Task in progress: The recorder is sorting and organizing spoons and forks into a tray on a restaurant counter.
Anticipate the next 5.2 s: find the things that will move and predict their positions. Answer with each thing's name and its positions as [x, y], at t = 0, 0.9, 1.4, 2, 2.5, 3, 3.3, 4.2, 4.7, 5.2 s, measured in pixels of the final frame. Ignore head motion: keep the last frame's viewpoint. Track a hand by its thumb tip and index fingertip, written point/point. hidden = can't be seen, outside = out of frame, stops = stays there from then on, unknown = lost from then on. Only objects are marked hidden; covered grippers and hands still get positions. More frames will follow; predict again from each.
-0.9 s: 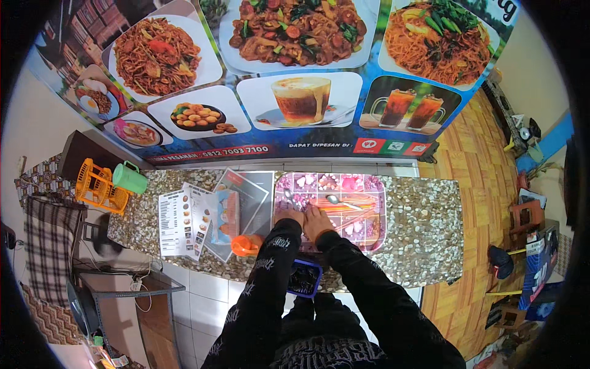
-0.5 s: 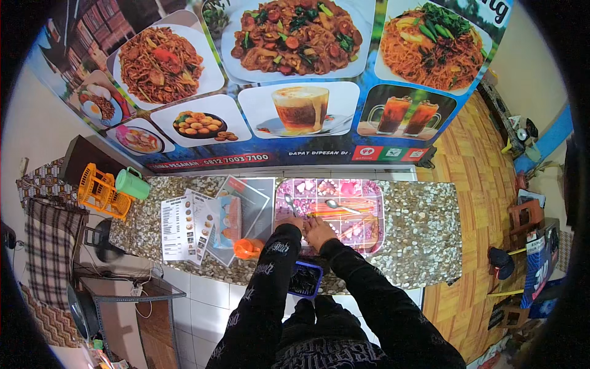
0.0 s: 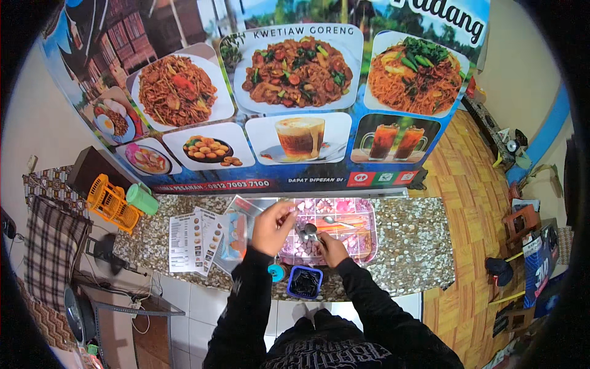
bunch of metal cutlery: [310, 235] [299, 265] [306, 269] [307, 273] [306, 276] hidden hidden hidden hidden hidden
left hand: [295, 216]/[293, 208] [299, 274]/[297, 262] [301, 273]/[302, 265] [302, 276]/[304, 266] [301, 280]/[305, 265] [306, 282]/[304, 270] [304, 282]/[301, 270] [317, 281]/[313, 265] [305, 218]/[301, 219] [300, 234]/[295, 232]
right hand: [316, 243]/[317, 237] [306, 283]/[305, 272] [310, 277]/[310, 272] [312, 278]/[315, 274] [313, 280]/[314, 268] [311, 283]/[312, 267] [310, 287]/[312, 267] [312, 284]/[321, 261] [332, 230]/[334, 219] [338, 228]/[338, 222]

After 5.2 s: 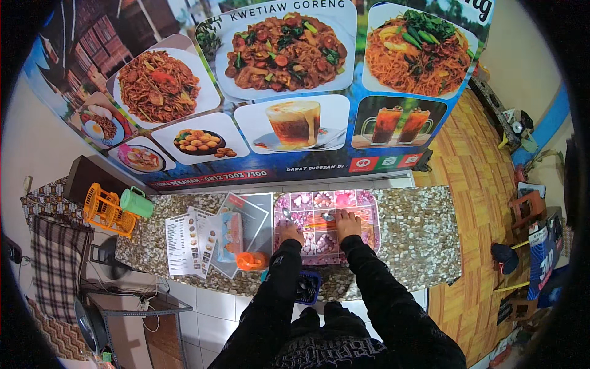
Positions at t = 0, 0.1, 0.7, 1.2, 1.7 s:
metal spoon: [334, 218] [333, 218] [305, 220] [299, 222] [299, 214]
right hand: [339, 222]/[340, 215] [337, 222]/[338, 216] [303, 227]/[304, 223] [298, 224]/[300, 222] [304, 227]/[303, 224]

